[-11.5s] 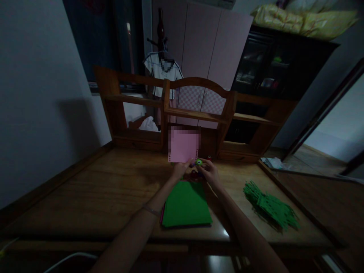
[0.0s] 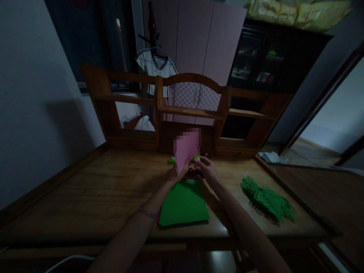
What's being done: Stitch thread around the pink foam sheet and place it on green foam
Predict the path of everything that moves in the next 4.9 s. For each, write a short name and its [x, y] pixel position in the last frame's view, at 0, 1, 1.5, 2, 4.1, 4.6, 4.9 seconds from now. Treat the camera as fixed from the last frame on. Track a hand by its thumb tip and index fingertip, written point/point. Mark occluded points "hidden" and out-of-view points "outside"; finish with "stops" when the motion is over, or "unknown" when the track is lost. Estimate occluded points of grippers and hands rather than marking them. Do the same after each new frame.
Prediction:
pink foam sheet with punched edges: hidden hidden hidden [180, 148] [183, 147] [188, 148] [189, 147]
small green craft punch: [197, 159] [200, 160] [196, 159] [197, 160] [207, 157] [212, 156] [213, 156]
right hand: [197, 161]/[197, 158] [199, 161]/[198, 160] [196, 161]/[195, 158] [201, 157]/[197, 159] [212, 153]/[204, 156] [217, 153]/[210, 155] [218, 153]/[212, 154]

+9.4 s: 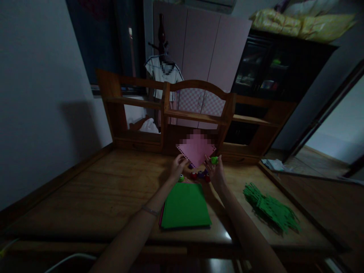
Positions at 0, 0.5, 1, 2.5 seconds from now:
pink foam sheet with punched edges: [196, 149] [195, 150] [195, 150] [190, 155]
left hand: [188, 160]/[188, 157] [189, 160]/[188, 156] [189, 161]/[188, 156] [195, 164]/[193, 157]

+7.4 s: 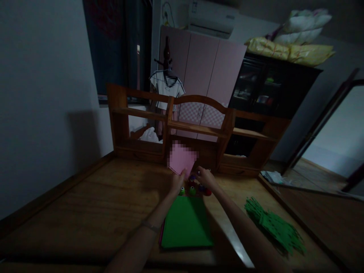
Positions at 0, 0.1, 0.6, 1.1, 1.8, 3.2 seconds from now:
pink foam sheet with punched edges: [183, 160] [183, 160] [182, 160] [193, 164] [201, 173] [201, 173]
left hand: [186, 170]/[185, 170] [186, 170]/[185, 169] [184, 169]/[184, 171] [195, 175]/[193, 178] [197, 177]/[197, 181] [195, 180]/[197, 178]
right hand: [196, 174]/[197, 173] [193, 173]/[195, 172] [197, 165]/[199, 166] [216, 176]/[216, 173] [214, 178]/[220, 176] [217, 177]/[216, 173]

